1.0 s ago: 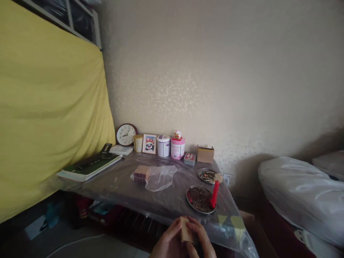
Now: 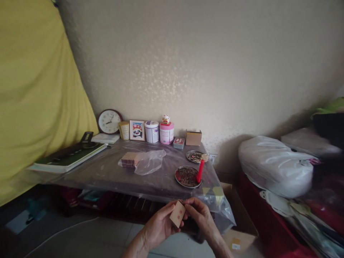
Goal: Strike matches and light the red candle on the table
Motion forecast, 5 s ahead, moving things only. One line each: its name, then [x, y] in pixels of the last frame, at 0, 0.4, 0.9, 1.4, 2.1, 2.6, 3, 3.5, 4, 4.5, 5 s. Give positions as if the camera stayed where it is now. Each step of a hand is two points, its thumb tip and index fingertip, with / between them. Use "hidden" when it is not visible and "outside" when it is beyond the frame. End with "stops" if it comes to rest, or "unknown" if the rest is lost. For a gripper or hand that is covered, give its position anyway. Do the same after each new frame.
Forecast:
small brown matchbox: [178, 214] [178, 216] [175, 217] [176, 223] [176, 224] [174, 220] [175, 221] [179, 214] [178, 208] [175, 203] [176, 203]
left hand: [175, 205]/[182, 203] [175, 208]/[184, 205] [175, 209]/[182, 205] [176, 211]/[183, 209] [178, 213]/[183, 210] [174, 210]/[179, 202] [176, 211]/[179, 201] [179, 221]/[180, 198] [178, 217]/[177, 193] [174, 212]/[175, 190] [175, 210]/[176, 196]
right hand: [185, 203]/[185, 207] [188, 203]/[187, 207] [186, 207]/[183, 209] [184, 214]/[181, 217] [185, 214]/[184, 220] [187, 212]/[182, 214] [186, 211]/[183, 215] [188, 203]/[187, 205] [197, 197]/[196, 197] [179, 217]/[182, 194] [180, 213]/[181, 195]

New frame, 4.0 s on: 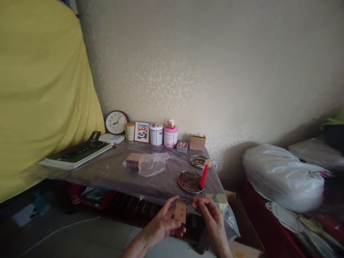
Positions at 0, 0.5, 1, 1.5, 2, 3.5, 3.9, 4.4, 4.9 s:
left hand: [181, 222]/[180, 197] [177, 217]/[178, 194] [178, 214]/[179, 200] [179, 213]/[179, 206] [179, 214]/[181, 202] [178, 208]/[179, 205] stops
right hand: [200, 203]/[199, 202] [182, 222]/[185, 199] [182, 218]/[184, 200] [183, 218]/[183, 204] [184, 216]/[184, 203] [192, 211]/[190, 207] stops

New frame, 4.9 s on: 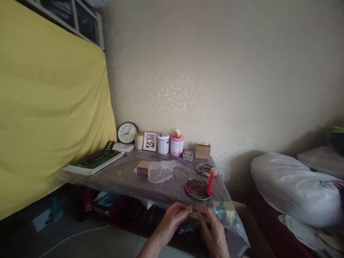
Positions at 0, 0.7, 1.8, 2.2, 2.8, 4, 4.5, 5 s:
wooden matchstick: [194, 209] [195, 203] [196, 202] [194, 203] [195, 203] [193, 203] [194, 203] [198, 200]
left hand: [187, 213]/[188, 210] [185, 205]/[186, 205] [185, 204]/[186, 203] [188, 208]/[189, 203] [185, 206]/[188, 204] stops
right hand: [199, 214]/[196, 211] [202, 209]/[198, 206] [202, 208]/[200, 204] [200, 211]/[197, 205] [202, 208]/[199, 206] [199, 211]/[196, 206] [200, 210]/[197, 206] [204, 205]/[201, 203]

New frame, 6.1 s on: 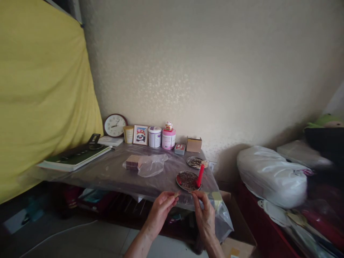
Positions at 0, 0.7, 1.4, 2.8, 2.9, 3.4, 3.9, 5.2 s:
small brown matchbox: [176, 196] [181, 198] [167, 188] stops
wooden matchstick: [189, 191] [186, 196] [196, 190] [207, 178] [207, 176] [209, 168] [208, 165] [209, 164]
left hand: [173, 197]/[176, 195] [176, 200]/[179, 197] [164, 189]/[165, 187] stops
right hand: [196, 196]/[194, 195] [192, 198]/[189, 199] [201, 195]/[199, 193] [214, 181]/[211, 183] [214, 179]/[212, 181] [215, 170]/[213, 171] [214, 166]/[212, 167] [214, 167]/[215, 168]

